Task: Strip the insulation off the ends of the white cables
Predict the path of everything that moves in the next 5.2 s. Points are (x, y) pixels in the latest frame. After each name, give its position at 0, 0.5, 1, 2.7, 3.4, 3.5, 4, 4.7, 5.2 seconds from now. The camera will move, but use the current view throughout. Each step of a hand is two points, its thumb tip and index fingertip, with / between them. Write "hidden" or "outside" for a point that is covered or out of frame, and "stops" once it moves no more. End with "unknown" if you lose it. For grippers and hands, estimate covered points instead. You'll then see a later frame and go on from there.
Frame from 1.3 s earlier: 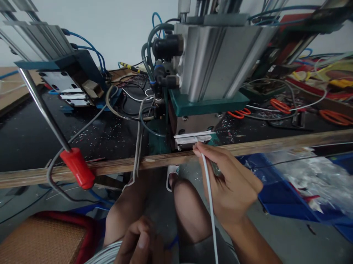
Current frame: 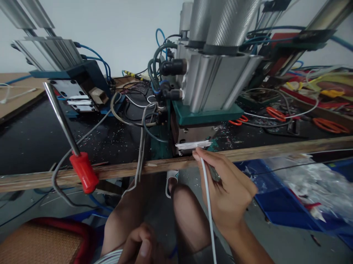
single white cable: (205, 176) (212, 205) outside hidden hidden hidden hidden hidden hidden
single white cable: hidden hidden hidden hidden hidden hidden hidden (195, 251) (182, 244)
right hand: (202, 159)/(193, 153) (205, 193)/(197, 190) unknown

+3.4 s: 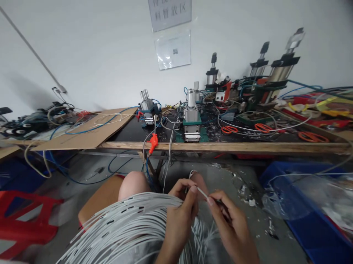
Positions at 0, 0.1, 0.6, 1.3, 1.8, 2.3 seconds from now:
bundle of white cables: (132, 224) (136, 224) (144, 208) (155, 168) (152, 168) (155, 163)
single white cable: (203, 194) (204, 195) (201, 188) (185, 160) (183, 163) (180, 160)
left hand: (197, 183)/(196, 190) (199, 183)/(198, 190) (199, 178)/(197, 186) (184, 158)/(183, 162) (181, 160)/(181, 165) (180, 153)/(179, 161)
right hand: (208, 197)/(207, 208) (207, 198)/(206, 210) (202, 191)/(199, 202) (185, 161)/(184, 169) (182, 162)/(182, 171) (188, 166)/(177, 157)

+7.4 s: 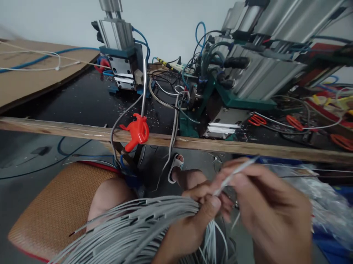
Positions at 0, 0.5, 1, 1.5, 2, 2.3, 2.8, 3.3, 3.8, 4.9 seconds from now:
bundle of white cables: hidden (141, 228) (137, 226) (138, 224) (139, 225) (139, 224) (141, 227) (137, 222) (129, 224) (137, 222)
single white cable: (234, 173) (216, 200) (216, 200) (213, 200) (208, 195) (209, 193) (209, 194) (211, 196) (206, 203) (202, 191)
right hand: (230, 175)/(224, 178) (217, 207)/(220, 225) (218, 205)/(211, 207) (214, 203)/(206, 202) (211, 203)/(204, 203) (211, 201)/(203, 197) (212, 199)/(205, 200) (212, 201)/(205, 202) (210, 205)/(208, 216) (204, 196)/(196, 194)

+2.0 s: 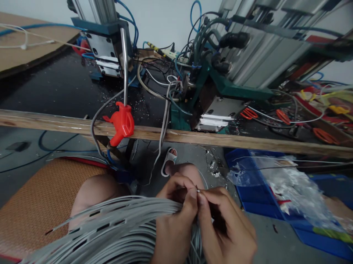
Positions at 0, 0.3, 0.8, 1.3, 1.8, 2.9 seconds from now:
bundle of white cables: (121, 227) (122, 226) (123, 229) (119, 224) (111, 226) (120, 223)
single white cable: (199, 191) (199, 189) (199, 189) (201, 192) (196, 198) (192, 187)
left hand: (196, 185)/(196, 196) (196, 183)/(196, 189) (195, 183)/(195, 193) (198, 186)/(199, 194) (194, 193)/(192, 202) (189, 179)/(190, 193)
right hand: (201, 198)/(193, 199) (201, 196)/(193, 193) (202, 195)/(195, 195) (202, 197)/(194, 198) (200, 200)/(197, 212) (194, 192)/(186, 190)

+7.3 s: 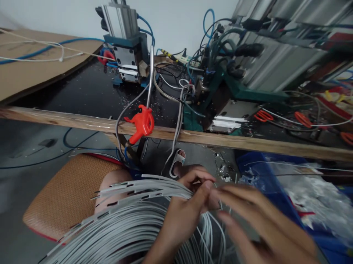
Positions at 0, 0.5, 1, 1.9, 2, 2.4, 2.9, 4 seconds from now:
bundle of white cables: (132, 220) (126, 234) (134, 225) (110, 248) (108, 250) (107, 246) (106, 242) (138, 205)
single white cable: hidden (256, 176) (210, 194) hidden hidden hidden (203, 191) (205, 196)
left hand: (213, 179)/(214, 185) (214, 183)/(223, 201) (208, 184)/(205, 187) (205, 197)/(203, 201) (202, 197)/(202, 201) unknown
right hand: (227, 203)/(218, 191) (252, 174)/(248, 176) (209, 199)/(202, 202) unknown

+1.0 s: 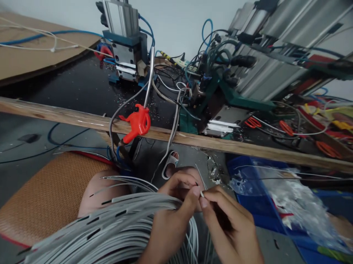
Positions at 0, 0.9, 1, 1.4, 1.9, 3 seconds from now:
bundle of white cables: (124, 226) (95, 252) (94, 254) (93, 250) (91, 246) (130, 206)
single white cable: (202, 194) hidden hidden hidden (195, 191) (197, 197)
left hand: (201, 184)/(197, 188) (197, 197)/(195, 202) (194, 198)/(194, 202) unknown

